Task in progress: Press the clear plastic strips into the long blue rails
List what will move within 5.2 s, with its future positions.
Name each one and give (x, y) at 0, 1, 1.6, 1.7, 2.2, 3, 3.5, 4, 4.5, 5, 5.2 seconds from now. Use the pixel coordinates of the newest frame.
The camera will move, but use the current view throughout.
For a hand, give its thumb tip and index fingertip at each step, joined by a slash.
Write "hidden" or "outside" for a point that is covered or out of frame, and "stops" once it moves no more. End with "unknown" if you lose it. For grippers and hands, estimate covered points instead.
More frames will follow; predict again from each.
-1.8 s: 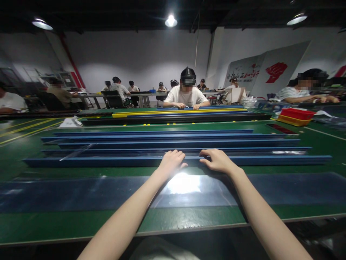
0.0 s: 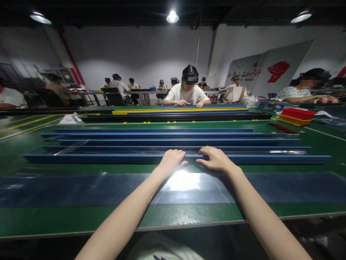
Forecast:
long blue rail with clear strip: (178, 155) (179, 155) (179, 156) (178, 156) (179, 155) (179, 156) (180, 156) (178, 156) (180, 155) (190, 156) (192, 156)
right hand: (197, 160)/(198, 156) (198, 159)/(199, 159) (198, 159)/(199, 159) (198, 159)/(200, 159) (198, 159)/(199, 159) (194, 159)/(199, 158) (195, 160)/(203, 158) (195, 159)/(203, 158) (195, 159)/(204, 158) (204, 159)/(213, 159) (203, 158)/(211, 159)

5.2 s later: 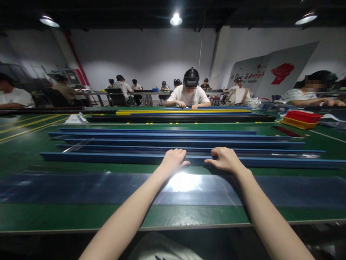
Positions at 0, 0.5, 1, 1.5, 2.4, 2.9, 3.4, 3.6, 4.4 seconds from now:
long blue rail with clear strip: (195, 157) (194, 158) (192, 157) (191, 157) (205, 158) (203, 157) (203, 157) (207, 157) (211, 157)
right hand: (205, 160)/(214, 160) (195, 160)/(200, 159) (194, 159)/(200, 159) (195, 159)/(201, 159) (206, 158)/(213, 160) (196, 160)/(202, 160) (198, 159)/(204, 160) (202, 159)/(208, 160) (201, 160)/(204, 160)

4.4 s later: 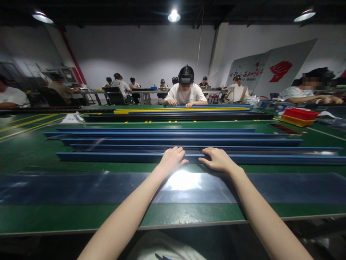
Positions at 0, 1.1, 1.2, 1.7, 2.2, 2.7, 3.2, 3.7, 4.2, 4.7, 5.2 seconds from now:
long blue rail with clear strip: (210, 155) (209, 155) (209, 155) (209, 155) (209, 155) (210, 155) (210, 155) (210, 155) (209, 155) (218, 155) (222, 155)

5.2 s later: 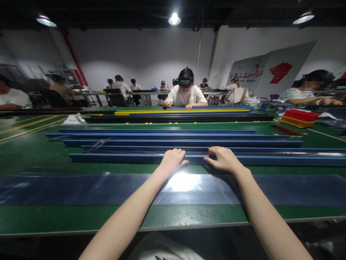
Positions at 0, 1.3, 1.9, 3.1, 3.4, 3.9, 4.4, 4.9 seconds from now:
long blue rail with clear strip: (222, 157) (224, 156) (229, 157) (236, 156) stops
right hand: (205, 158)/(210, 158) (200, 158)/(203, 160) (201, 158)/(203, 158) (203, 159)/(205, 158) (201, 160)/(202, 159) (200, 160)/(200, 158) stops

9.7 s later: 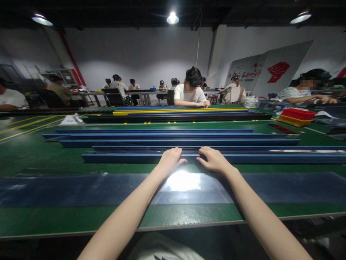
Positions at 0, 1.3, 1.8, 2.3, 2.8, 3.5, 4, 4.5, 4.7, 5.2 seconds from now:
long blue rail with clear strip: (235, 155) (245, 155) (245, 155) (245, 155) (254, 155) (254, 155) (259, 155) stops
right hand: (198, 158)/(199, 158) (207, 156)/(209, 159) (198, 158)/(202, 158) (196, 157)/(200, 158) (205, 157)/(211, 159) (196, 157)/(202, 158) (202, 157)/(208, 158) (197, 159)/(198, 157) (197, 159)/(197, 156) (197, 159)/(196, 155)

